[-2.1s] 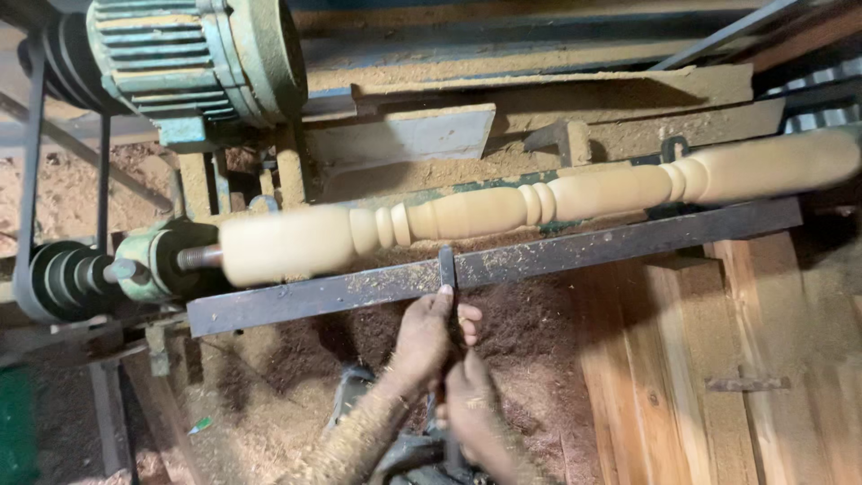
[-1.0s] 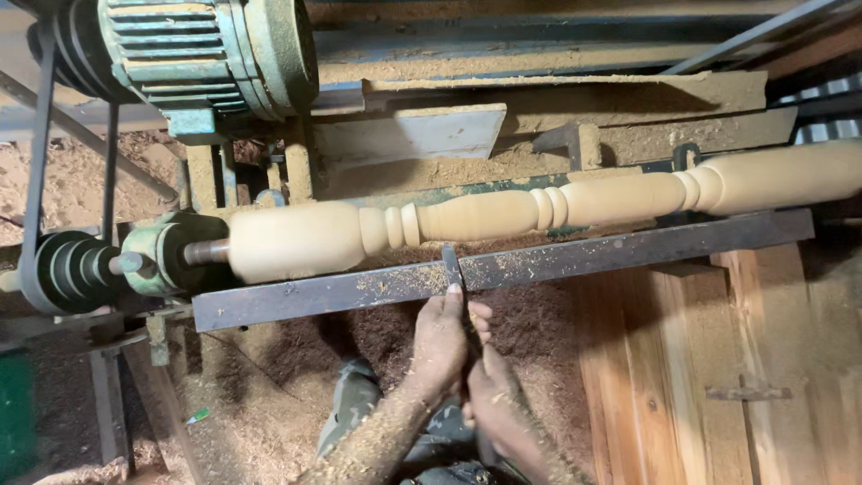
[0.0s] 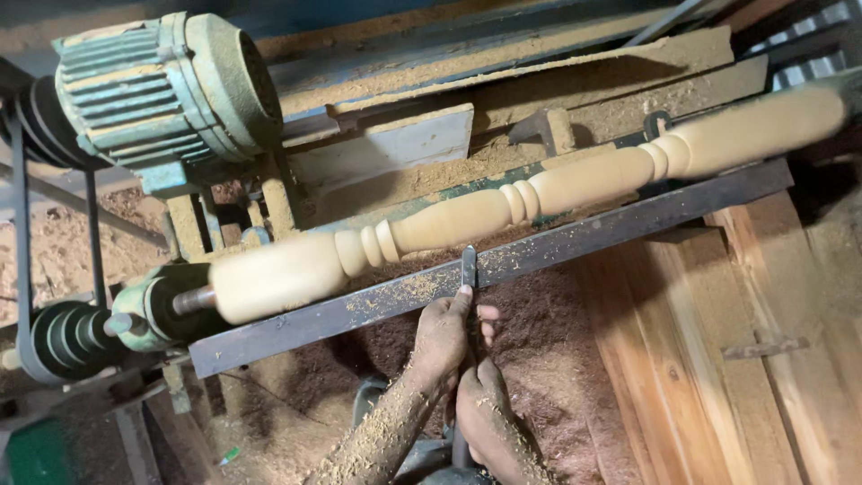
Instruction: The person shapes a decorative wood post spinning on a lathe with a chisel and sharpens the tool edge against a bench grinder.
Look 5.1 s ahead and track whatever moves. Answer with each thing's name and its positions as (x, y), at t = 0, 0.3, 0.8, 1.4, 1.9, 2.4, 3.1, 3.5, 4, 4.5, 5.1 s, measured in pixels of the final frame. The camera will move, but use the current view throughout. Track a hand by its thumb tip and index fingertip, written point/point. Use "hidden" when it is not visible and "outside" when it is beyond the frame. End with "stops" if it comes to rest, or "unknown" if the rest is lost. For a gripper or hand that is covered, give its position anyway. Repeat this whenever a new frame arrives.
long metal turning chisel: (467, 356) (482, 354) (493, 349) (494, 346) (458, 353) (484, 346) (459, 353) (484, 331) (462, 350) (488, 346) (503, 343)
left hand: (461, 288)/(479, 309) (463, 289)/(484, 310) (467, 293)/(487, 297) (463, 286)/(483, 297) (450, 287)/(476, 310) (455, 288)/(478, 300) (437, 286)/(464, 308) (444, 284)/(475, 293) (438, 285)/(467, 307) (467, 277)/(488, 292) (477, 278)/(496, 293)
right hand: (471, 357)/(454, 359) (480, 359)/(467, 357) (495, 347)/(478, 350) (494, 345)/(482, 359) (458, 360)/(449, 359) (485, 347)/(474, 350) (458, 351)/(447, 366) (484, 322)/(482, 346) (459, 347)/(448, 362) (487, 341)/(474, 356) (503, 343)/(491, 353)

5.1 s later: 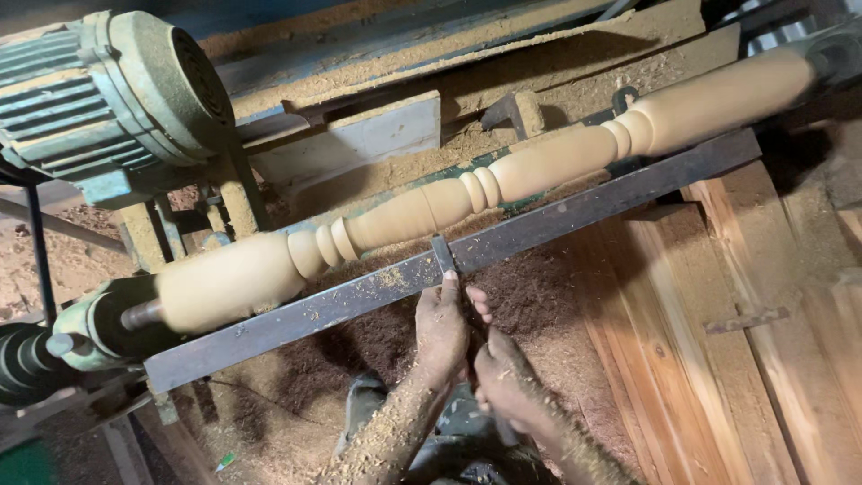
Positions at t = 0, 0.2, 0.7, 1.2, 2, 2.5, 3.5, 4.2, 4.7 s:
long metal turning chisel: (474, 339) (495, 321) (446, 342) (489, 319) (457, 342) (422, 353) (432, 351) (426, 355) (455, 342)
left hand: (444, 275)/(465, 289) (455, 269)/(474, 279) (433, 273)/(457, 296) (446, 273)/(466, 279) (424, 280)/(444, 293) (410, 286)/(431, 305) (414, 285)/(435, 304) (413, 286)/(439, 308) (400, 294)/(427, 294)
right hand: (475, 340)/(463, 351) (493, 313)/(489, 336) (447, 346)/(436, 355) (489, 315)/(479, 328) (458, 336)/(446, 348) (426, 359)/(417, 363) (431, 349)/(419, 354) (429, 354)/(417, 364) (450, 341)/(448, 350)

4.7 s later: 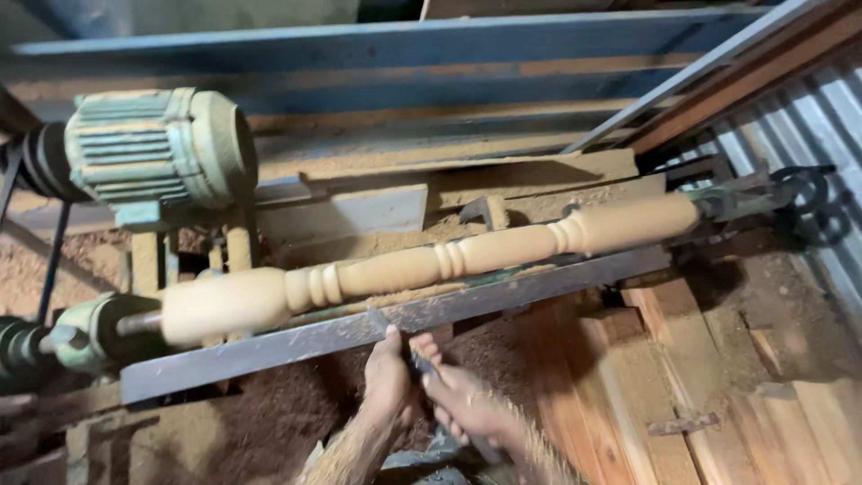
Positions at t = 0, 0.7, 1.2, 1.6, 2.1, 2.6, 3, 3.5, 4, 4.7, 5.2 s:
long metal turning chisel: (430, 379) (581, 357) (592, 340) (610, 327) (568, 351) (585, 348) (606, 328) (579, 346) (568, 347) (602, 333) (603, 326)
left hand: (386, 329)/(410, 333) (572, 302)/(586, 305) (573, 287)/(592, 306) (573, 282)/(589, 292) (559, 291)/(578, 307) (569, 286)/(591, 309) (570, 284)/(587, 294) (563, 285)/(585, 306) (571, 283)/(587, 308) (572, 282)/(589, 296) (569, 282)/(590, 297)
right hand: (426, 375)/(423, 386) (579, 356)/(567, 364) (582, 337)/(568, 332) (611, 327)/(595, 335) (561, 366)/(554, 370) (582, 360)/(572, 356) (605, 327)/(592, 336) (575, 353)/(562, 345) (562, 360)/(550, 356) (605, 342)/(592, 345) (601, 331)/(591, 339)

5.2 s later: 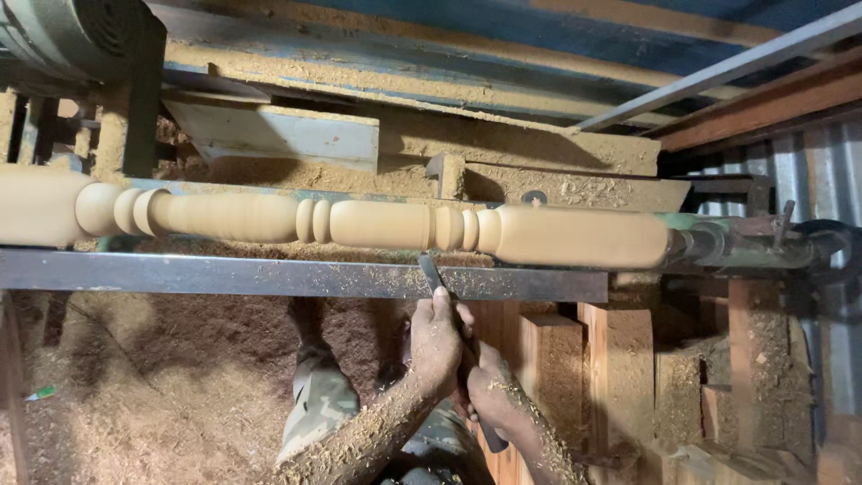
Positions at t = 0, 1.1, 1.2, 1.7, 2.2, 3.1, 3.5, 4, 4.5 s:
long metal turning chisel: (462, 350) (421, 362) (420, 364) (426, 364) (453, 364) (449, 349) (445, 346) (432, 362) (427, 359)
left hand: (439, 291)/(459, 313) (444, 299)/(455, 319) (444, 298)/(453, 319) (442, 297)/(452, 322) (442, 293)/(457, 325) (418, 278)/(447, 305) (417, 275)/(446, 304) (420, 280)/(443, 305) (435, 289)/(450, 316)
right hand: (461, 355)/(449, 360) (422, 363)/(411, 356) (422, 359)/(412, 354) (422, 379)/(424, 368) (450, 381)/(447, 375) (453, 360)/(441, 345) (447, 348)/(434, 346) (431, 380)/(426, 386) (426, 353)/(405, 353)

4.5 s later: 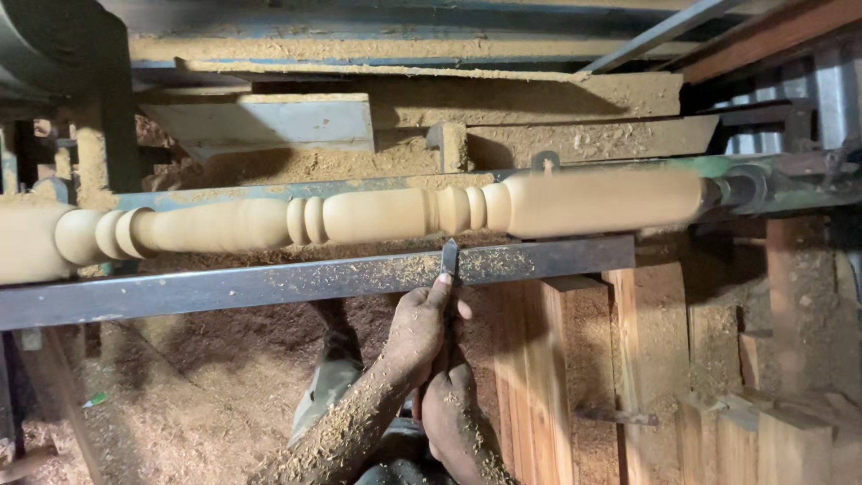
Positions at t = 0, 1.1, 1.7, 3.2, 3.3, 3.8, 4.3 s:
long metal turning chisel: (440, 350) (445, 349) (446, 348) (472, 351) (463, 354) (450, 351) (451, 348)
left hand: (442, 276)/(460, 304) (448, 275)/(463, 312) (448, 275)/(464, 310) (453, 277)/(483, 309) (460, 280)/(476, 310) (449, 277)/(466, 297) (450, 274)/(467, 298)
right hand: (440, 344)/(418, 345) (438, 350)/(421, 341) (438, 352)/(420, 344) (472, 354)/(465, 343) (456, 355)/(449, 336) (448, 341)/(431, 332) (449, 342)/(429, 335)

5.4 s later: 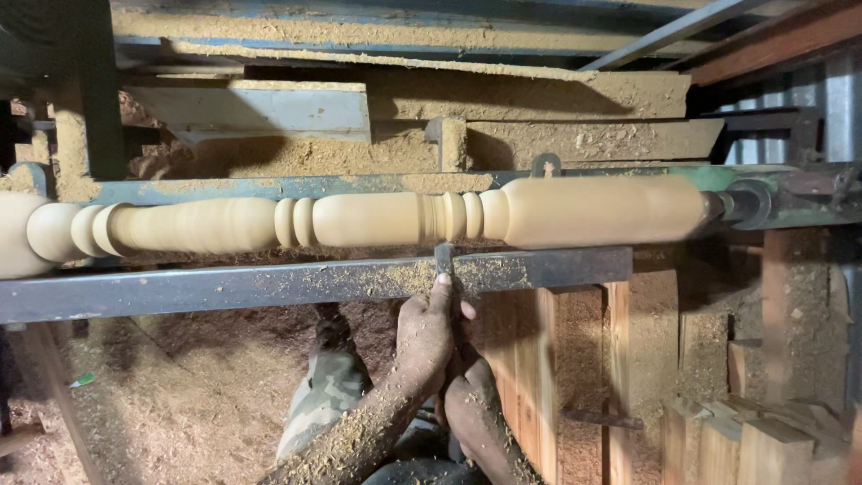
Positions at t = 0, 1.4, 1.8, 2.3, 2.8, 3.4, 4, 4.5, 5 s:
long metal turning chisel: (451, 353) (438, 360) (422, 358) (420, 357) (426, 360) (447, 355) (466, 342) (449, 348) (446, 352)
left hand: (441, 279)/(464, 315) (418, 281)/(452, 309) (424, 282)/(447, 317) (427, 284)/(446, 307) (430, 284)/(447, 307) (431, 280)/(455, 315) (426, 277)/(461, 303) (412, 278)/(449, 304) (416, 284)/(446, 304)
right hand: (446, 352)/(430, 355) (441, 355)/(428, 355) (421, 360)/(409, 363) (422, 357)/(406, 350) (424, 346)/(405, 341) (451, 373)/(445, 358) (464, 325)/(450, 344) (449, 337)/(428, 331) (450, 355)/(439, 361)

